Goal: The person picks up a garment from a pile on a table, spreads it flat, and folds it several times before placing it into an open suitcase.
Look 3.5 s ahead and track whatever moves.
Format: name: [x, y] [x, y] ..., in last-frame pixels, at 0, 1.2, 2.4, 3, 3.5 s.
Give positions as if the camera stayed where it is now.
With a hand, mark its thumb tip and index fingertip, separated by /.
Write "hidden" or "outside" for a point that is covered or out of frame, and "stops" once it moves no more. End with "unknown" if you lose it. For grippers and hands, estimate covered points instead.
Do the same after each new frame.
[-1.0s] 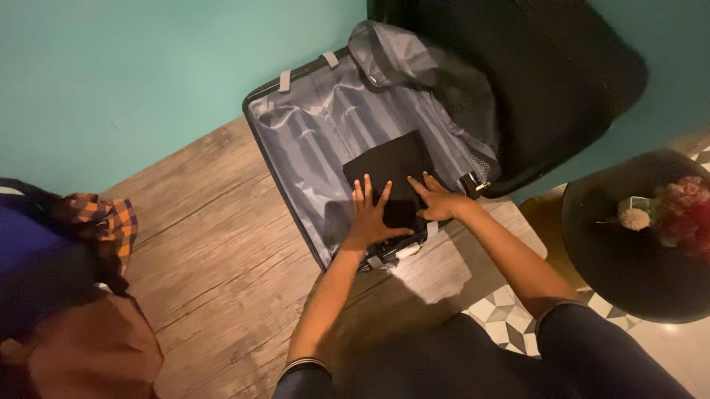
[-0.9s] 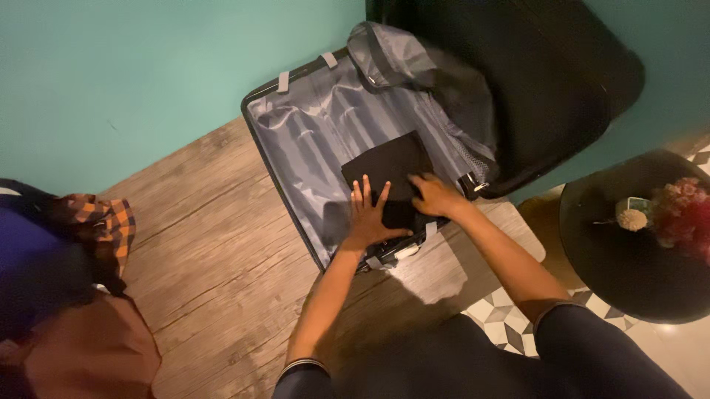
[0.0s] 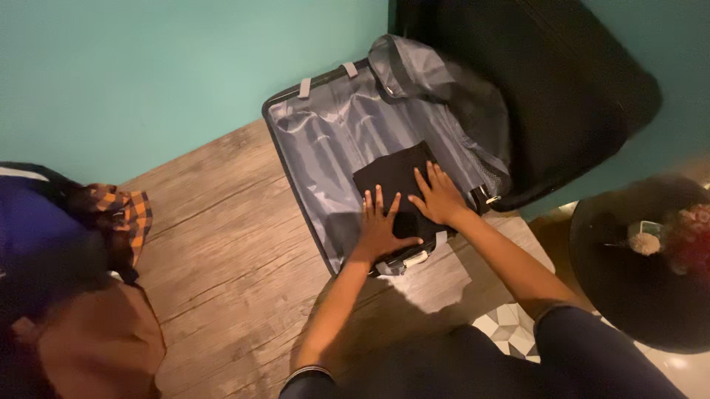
folded black garment: [404, 199] [416, 195] [407, 201] [409, 187] [402, 183]
gray fabric suitcase divider flap: [453, 95] [453, 95] [450, 89] [456, 73] [456, 73]
left hand: [418, 243]/[397, 191] [415, 197]/[401, 167] [416, 197]/[404, 169] [414, 215]/[400, 186] [388, 252]/[383, 241]
right hand: [409, 196]/[419, 165] [413, 146]/[410, 129] [393, 123]/[397, 106] [417, 190]/[412, 163] [402, 217]/[411, 193]

